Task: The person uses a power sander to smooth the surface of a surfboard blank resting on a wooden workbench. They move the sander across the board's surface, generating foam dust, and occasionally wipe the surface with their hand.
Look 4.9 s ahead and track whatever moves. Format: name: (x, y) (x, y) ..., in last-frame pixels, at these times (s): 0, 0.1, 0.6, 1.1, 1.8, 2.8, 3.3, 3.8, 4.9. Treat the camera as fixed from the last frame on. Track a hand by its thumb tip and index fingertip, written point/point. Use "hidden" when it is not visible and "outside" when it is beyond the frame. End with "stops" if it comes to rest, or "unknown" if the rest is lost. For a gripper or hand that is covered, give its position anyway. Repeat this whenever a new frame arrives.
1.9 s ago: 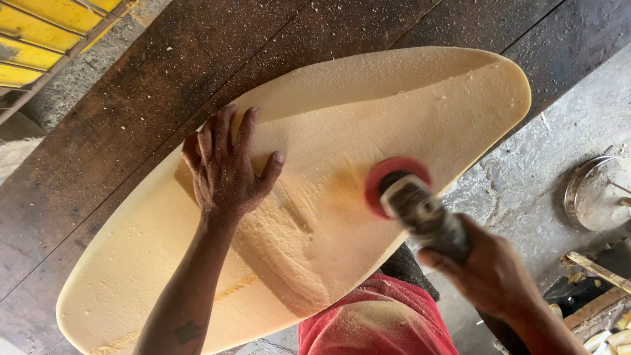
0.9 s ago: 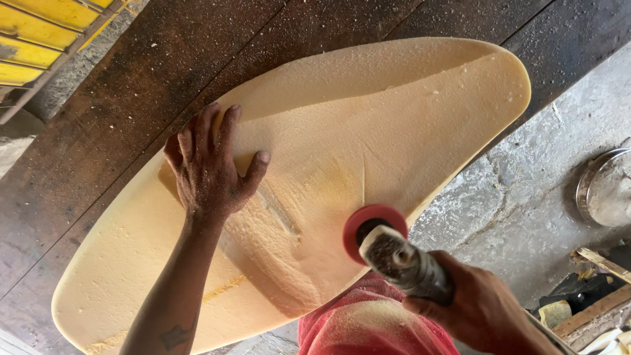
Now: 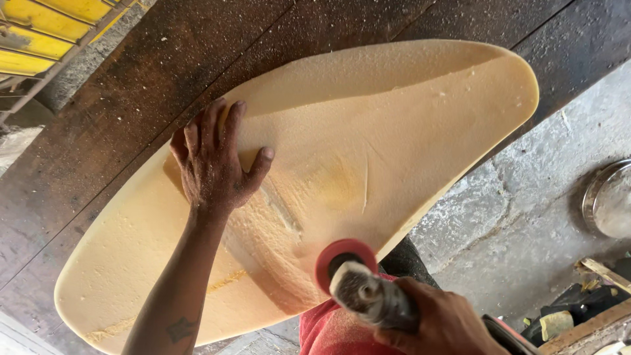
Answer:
angle grinder with red sanding disc: (367, 292) (352, 304) (378, 277) (492, 191) (358, 289) (480, 185) (385, 262) (418, 241) (498, 217)
left hand: (268, 145)/(237, 104) (267, 146)/(236, 105) (266, 145)/(236, 103) (265, 147)/(232, 106) (267, 147)/(234, 107) (265, 148)/(234, 109) (267, 148)/(235, 106) (274, 149)/(238, 106) (307, 289)/(296, 295)
right hand: (379, 334)/(385, 287) (366, 343)/(371, 291) (393, 320)/(403, 282) (498, 238)/(512, 215) (368, 327)/(372, 280) (485, 230)/(501, 211) (408, 305)/(412, 264) (429, 283)/(438, 247) (492, 267)/(501, 236)

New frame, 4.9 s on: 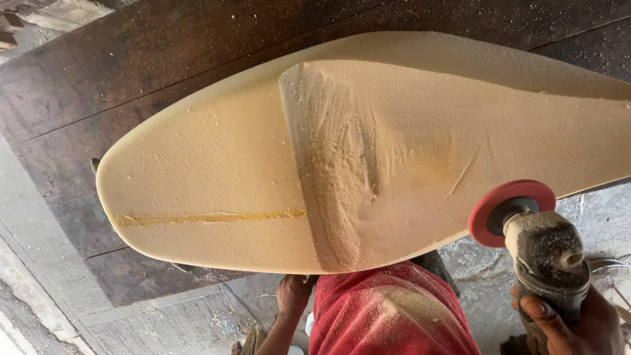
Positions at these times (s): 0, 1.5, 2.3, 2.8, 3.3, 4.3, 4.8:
angle grinder with red sanding disc: (547, 256) (566, 262) (558, 250) (556, 255) (549, 254) (447, 247) (380, 254)
flat black phone-like object: hidden hidden (297, 326) (297, 307) (299, 301) hidden hidden
left hand: (324, 259)/(309, 260) (305, 297)/(303, 287) (305, 298)/(312, 289) (316, 262)/(328, 259) (312, 267)/(322, 260) (311, 246)/(318, 225) (350, 107)/(344, 62)
right hand: (527, 298)/(537, 275) (533, 304)/(543, 269) (524, 296)/(539, 258) (526, 300)/(531, 257) (520, 294)/(524, 256) (443, 285)/(463, 248) (388, 294)/(399, 258)

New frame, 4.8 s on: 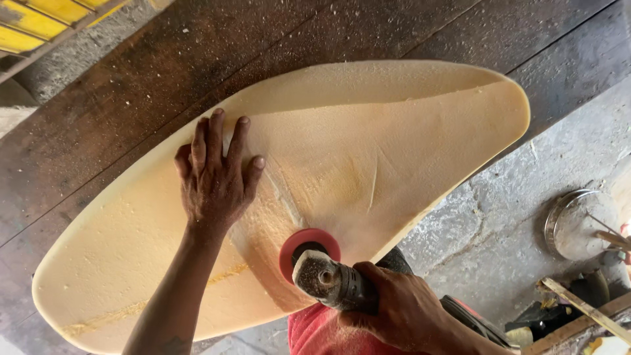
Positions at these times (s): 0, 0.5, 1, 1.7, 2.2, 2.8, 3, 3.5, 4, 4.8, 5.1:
angle grinder with red sanding disc: (328, 280) (372, 252) (321, 277) (374, 245) (306, 274) (377, 240) (345, 248) (325, 251) (367, 235) (368, 230) (319, 253)
pale yellow shaped foam blank: (289, 197) (299, 185) (297, 185) (307, 177) (308, 175) (311, 172) (308, 170) (305, 170) (306, 169) (310, 165) (305, 168)
left hand: (259, 154)/(241, 115) (255, 159)/(238, 118) (252, 167)/(230, 117) (254, 167)/(229, 109) (255, 170)/(230, 112) (255, 172)/(232, 112) (257, 170)/(234, 111) (253, 167)/(232, 110) (251, 168)/(232, 114) (236, 146)/(226, 113) (225, 140)/(219, 125)
right hand: (341, 319)/(348, 278) (374, 288)/(388, 253) (333, 313)/(342, 270) (377, 281)/(391, 251) (316, 305)/(334, 279) (373, 280)/(385, 253) (348, 287)/(358, 253) (327, 282)/(338, 256) (366, 275)/(373, 244) (363, 267)/(376, 240) (330, 294)/(343, 258)

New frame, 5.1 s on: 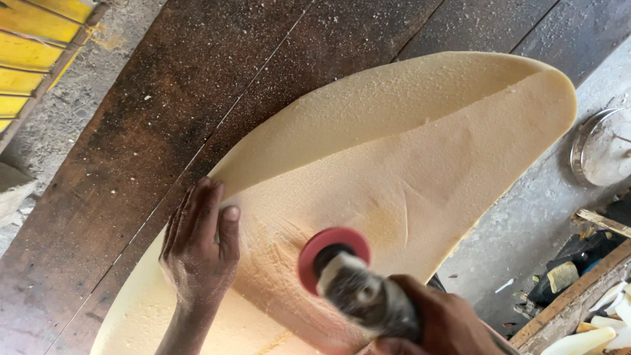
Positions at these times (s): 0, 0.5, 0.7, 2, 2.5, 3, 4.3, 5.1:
angle grinder with red sanding disc: (360, 293) (369, 281) (415, 250) (370, 324) (430, 275) (432, 291) (510, 209) (391, 300)
pale yellow shaped foam blank: (323, 217) (325, 217) (325, 216) (327, 215) (322, 215) (320, 217) (327, 225) (314, 242)
left hand: (228, 207)/(216, 188) (212, 209)/(211, 196) (213, 209)/(211, 197) (249, 216)/(206, 178) (244, 216)/(202, 179) (242, 215)/(200, 178) (294, 211)/(252, 175) (297, 194)/(262, 152)
right hand: (385, 342)/(386, 290) (387, 329)/(386, 283) (425, 306)/(422, 260) (400, 343)/(392, 305) (452, 323)/(446, 271) (457, 337)/(453, 281) (530, 256)/(526, 215) (428, 308)/(409, 280)

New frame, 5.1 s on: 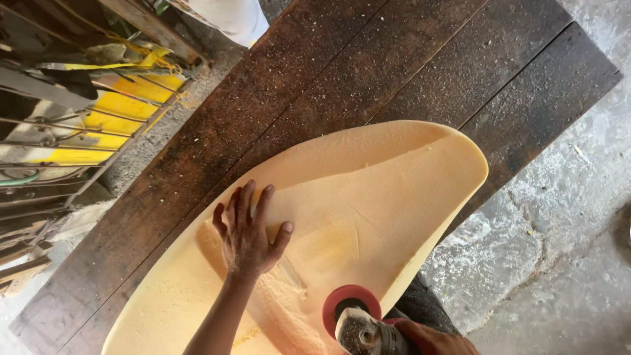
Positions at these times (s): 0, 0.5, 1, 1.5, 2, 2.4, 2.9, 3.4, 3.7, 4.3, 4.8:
angle grinder with red sanding disc: (367, 335) (377, 331) (396, 312) (500, 228) (372, 342) (404, 305) (516, 200) (354, 336) (371, 319) (448, 245) (417, 288)
pale yellow shaped foam blank: (296, 261) (297, 254) (299, 245) (303, 249) (302, 251) (303, 250) stops
right hand: (399, 349)/(387, 320) (410, 354)/(399, 313) (417, 351)/(419, 313) (493, 269)/(515, 246) outside/(396, 326) (415, 346)/(426, 308) (513, 247)/(518, 235) outside/(377, 328) outside/(392, 313) (459, 289)/(477, 264) (430, 332)/(447, 291)

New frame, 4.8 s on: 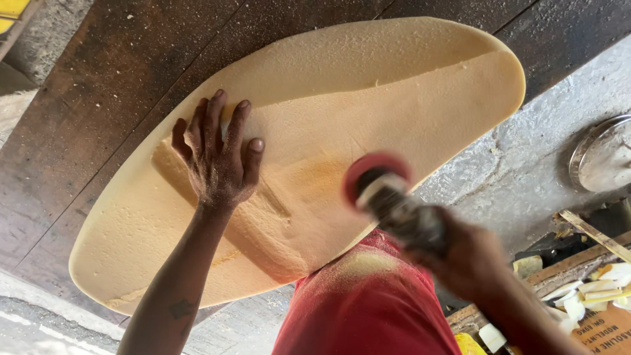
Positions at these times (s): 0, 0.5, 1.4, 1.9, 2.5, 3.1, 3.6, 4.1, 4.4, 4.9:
angle grinder with red sanding disc: (399, 212) (347, 237) (345, 229) (346, 224) (387, 199) (309, 233) (432, 167) (306, 222) (387, 188) (325, 204)
left hand: (255, 135)/(243, 102) (248, 133)/(242, 101) (257, 122)/(240, 78) (244, 118)/(239, 83) (241, 118)/(239, 85) (235, 118)/(234, 91) (232, 115)/(233, 94) (210, 113)/(221, 107) (216, 116)/(229, 110) (208, 113)/(225, 110)
right hand: (407, 253)/(427, 215) (357, 275)/(366, 231) (350, 266)/(365, 225) (351, 263)/(367, 221) (386, 239)/(406, 210) (316, 272)/(334, 228) (411, 215)/(430, 186) (311, 261)/(332, 219) (384, 232)/(406, 204) (329, 244)/(353, 203)

